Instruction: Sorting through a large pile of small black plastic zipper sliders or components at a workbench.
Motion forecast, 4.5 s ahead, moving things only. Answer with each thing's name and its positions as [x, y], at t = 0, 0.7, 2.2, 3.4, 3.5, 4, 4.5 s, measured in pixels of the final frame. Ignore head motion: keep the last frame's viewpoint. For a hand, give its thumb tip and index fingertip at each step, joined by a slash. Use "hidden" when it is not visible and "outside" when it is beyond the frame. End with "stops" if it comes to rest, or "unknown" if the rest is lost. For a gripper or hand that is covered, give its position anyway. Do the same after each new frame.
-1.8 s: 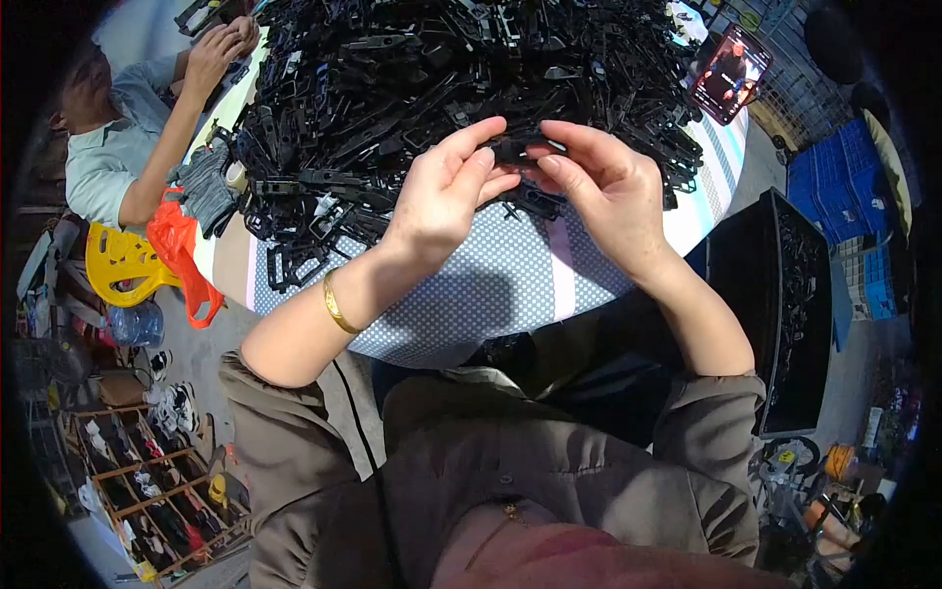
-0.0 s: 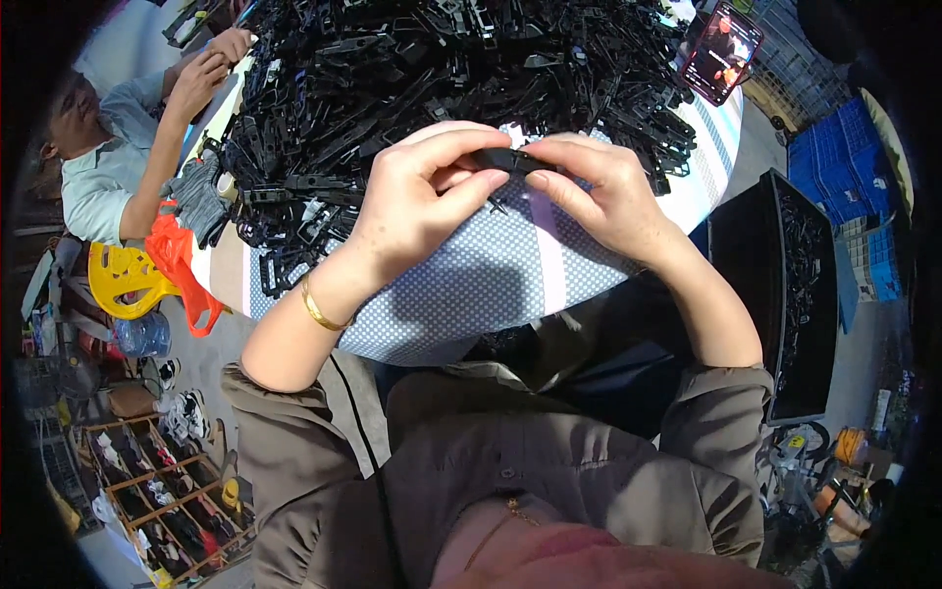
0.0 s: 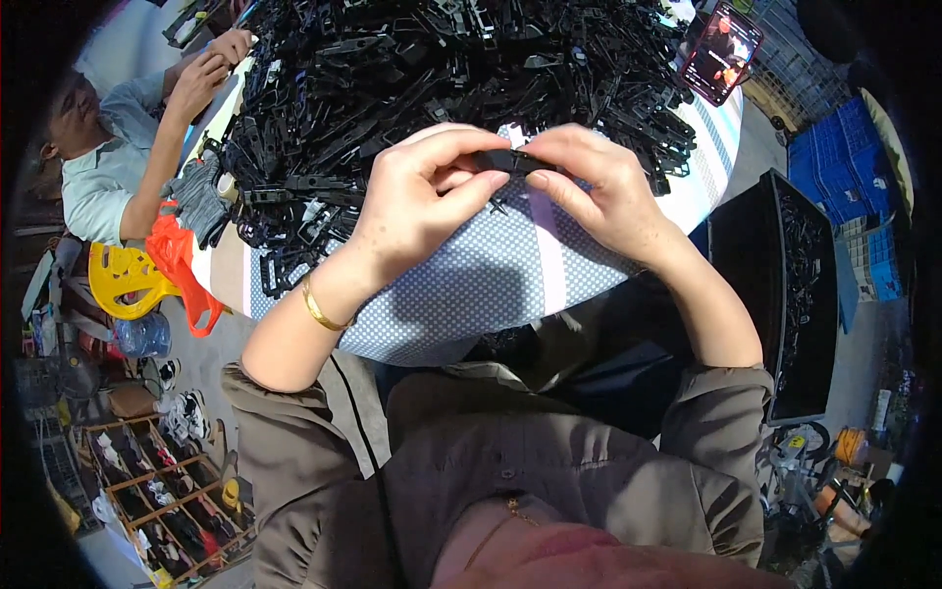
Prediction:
black plastic clip: [503, 161] [505, 164] [522, 191] [507, 156] [504, 156] [484, 151] [544, 230]
left hand: [486, 179]/[495, 144] [480, 160]/[495, 150] [508, 175]/[524, 167] [481, 160]/[491, 129] [481, 162]/[489, 126] [482, 159]/[475, 119] [540, 243]/[555, 201]
right hand: [535, 182]/[527, 151] [547, 186]/[535, 160] [519, 131]/[548, 105] [529, 157]/[547, 166] [526, 158]/[546, 165] [537, 150]/[529, 140] [566, 151]/[546, 156]

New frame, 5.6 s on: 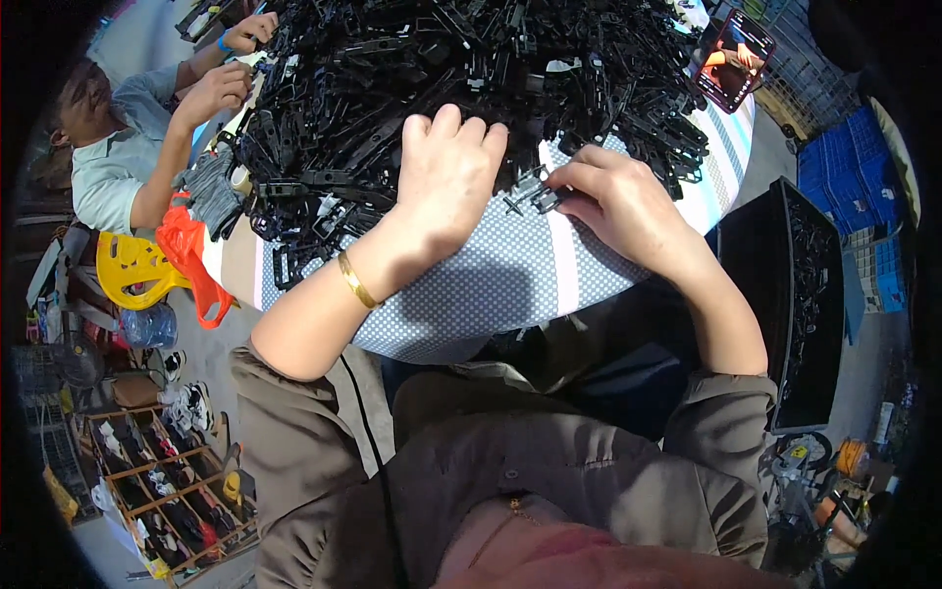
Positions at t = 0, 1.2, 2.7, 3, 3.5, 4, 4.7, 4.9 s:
black plastic clip: hidden [517, 172] [559, 239] [559, 237] [551, 218] [537, 188] [545, 167] [545, 163]
small black plastic piece: hidden hidden hidden hidden [557, 130] [549, 165] [581, 149] hidden
left hand: [481, 162]/[488, 146] [505, 139]/[535, 147] [557, 239]/[572, 219] [560, 239]/[571, 217] [547, 213]/[556, 188] [537, 194]/[549, 167] [518, 171]/[536, 150] [517, 168]/[531, 143]
right hand: [564, 207]/[562, 184] [578, 189]/[560, 159] [563, 92]/[555, 73] [553, 106]/[550, 87] [575, 122]/[575, 108] [564, 187]/[560, 164] [562, 167]/[570, 129] [554, 171]/[563, 153]

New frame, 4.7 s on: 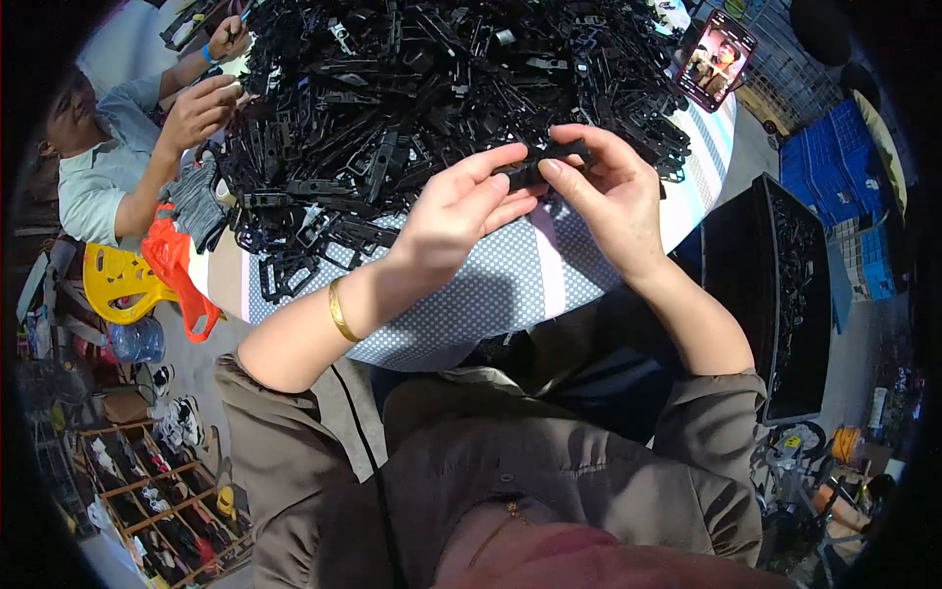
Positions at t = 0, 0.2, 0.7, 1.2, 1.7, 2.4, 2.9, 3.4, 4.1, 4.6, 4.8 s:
black plastic clip: [527, 172] [527, 168] [533, 175] [528, 187] [565, 320] hidden hidden hidden hidden hidden hidden
black plastic clip: hidden hidden hidden hidden hidden hidden [418, 126] [486, 192] [513, 179] [506, 189] [522, 204]
left hand: [500, 177]/[518, 155] [499, 175]/[513, 149] [503, 185]/[515, 146] [517, 195]/[529, 140] [552, 351]/[574, 307] [391, 197]/[405, 127] [395, 152]/[412, 89] [492, 203]/[513, 162] [483, 162]/[501, 143] [504, 188]/[512, 146] [520, 203]/[532, 148]
right hand: [544, 172]/[551, 134] [536, 176]/[545, 158] [536, 195]/[552, 167] [548, 221]/[526, 169] [556, 197]/[547, 163] [554, 201]/[535, 178] [551, 196]/[545, 152] [526, 216]/[520, 179] [544, 203]/[537, 163] [522, 211]/[516, 168] [528, 248]/[525, 180]

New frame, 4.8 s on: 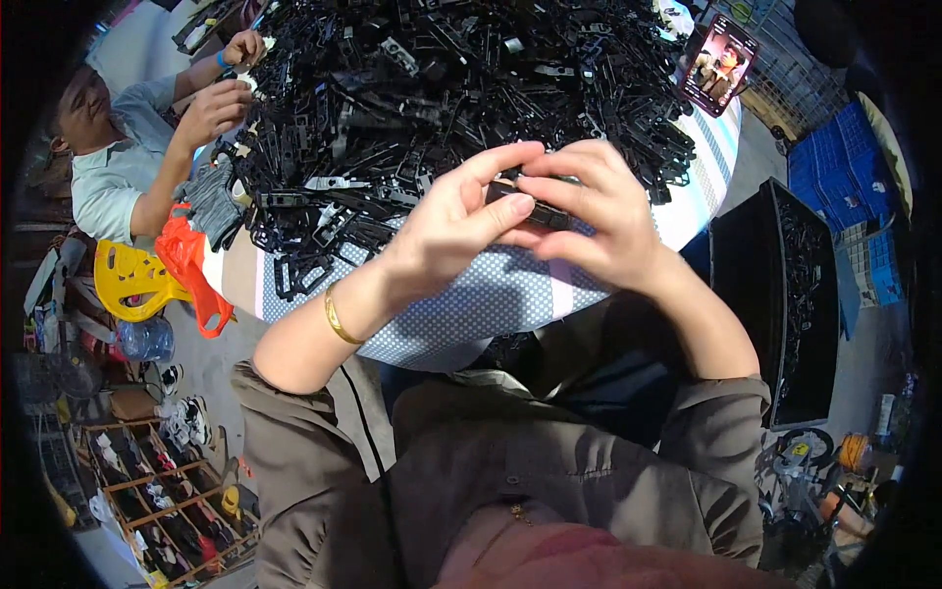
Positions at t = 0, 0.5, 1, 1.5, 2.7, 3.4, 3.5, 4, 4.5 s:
black plastic clip: [527, 205] [548, 240] [542, 234] [528, 189] [506, 173] hidden hidden hidden hidden
black plastic clip: hidden hidden hidden hidden hidden hidden hidden [449, 139] [505, 157]
left hand: [525, 203]/[536, 151] [544, 239]/[560, 225] [545, 230]/[563, 223] [514, 181]/[531, 167] [503, 183]/[507, 122] [478, 208]/[500, 184] [476, 211]/[495, 189] [446, 137]/[452, 118] [483, 169]/[498, 144]
right hand: [533, 247]/[529, 181] [594, 8]/outside [528, 25]/[534, 19] [542, 102]/[554, 92] [537, 196]/[520, 161] [568, 151]/[567, 131] [546, 157]/[537, 125] [555, 132]/[556, 97] [541, 152]/[533, 150]

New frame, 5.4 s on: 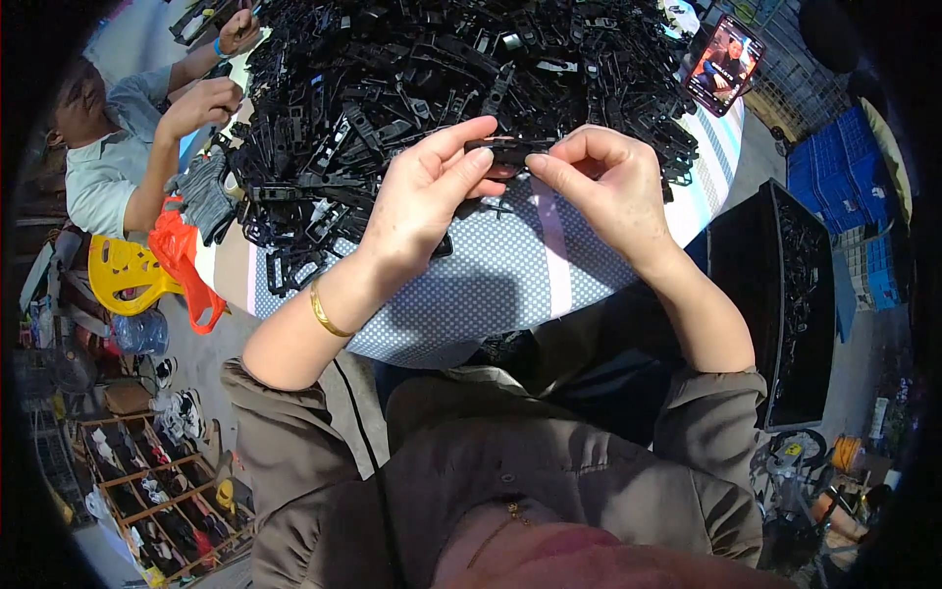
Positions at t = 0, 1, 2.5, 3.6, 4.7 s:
black plastic clip: [508, 153] [550, 238] [490, 154] hidden hidden
left hand: [485, 151]/[490, 123] [542, 244]/[563, 214] [491, 162]/[481, 114] [493, 230]/[453, 195] [509, 186]/[502, 152]
right hand: [537, 163]/[548, 167] outside [524, 178]/[511, 128] [564, 157]/[562, 139] [537, 153]/[538, 145]

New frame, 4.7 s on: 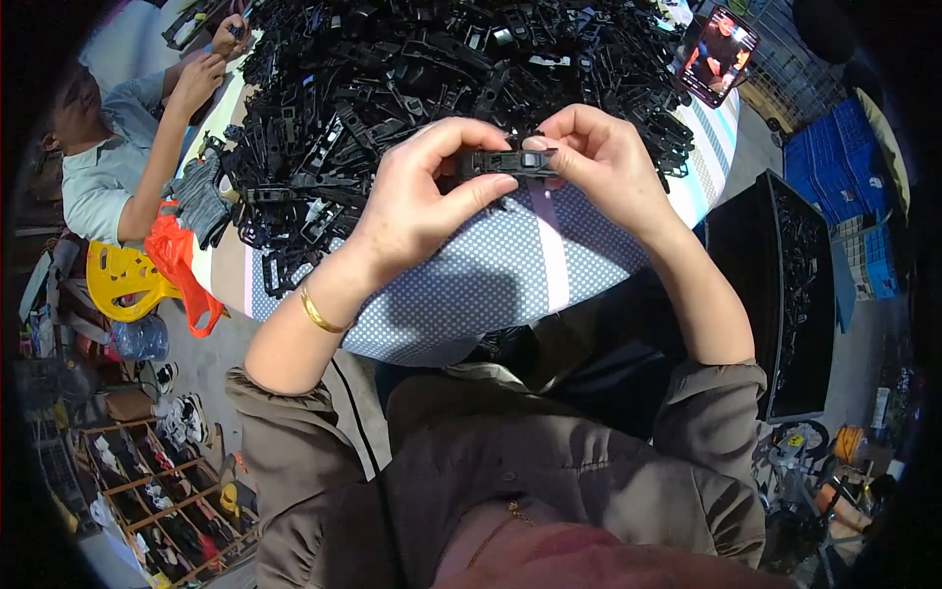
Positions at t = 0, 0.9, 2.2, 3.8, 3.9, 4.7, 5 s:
black plastic clip: [506, 163] [480, 137] [497, 148] [528, 169] [532, 169] [507, 149] [521, 177]
small black plastic piece: hidden hidden hidden outside outside [535, 92] [531, 124]
left hand: [503, 182]/[496, 148] [479, 152]/[468, 119] [476, 167]/[481, 127] [501, 157]/[514, 135] [500, 155]/[513, 133] [478, 142]/[499, 131] [488, 163]/[511, 157]
right hand: [531, 148]/[532, 141] [546, 139]/[540, 144] [529, 150]/[533, 150] outside outside [555, 120]/[539, 56] [556, 147]/[527, 95]

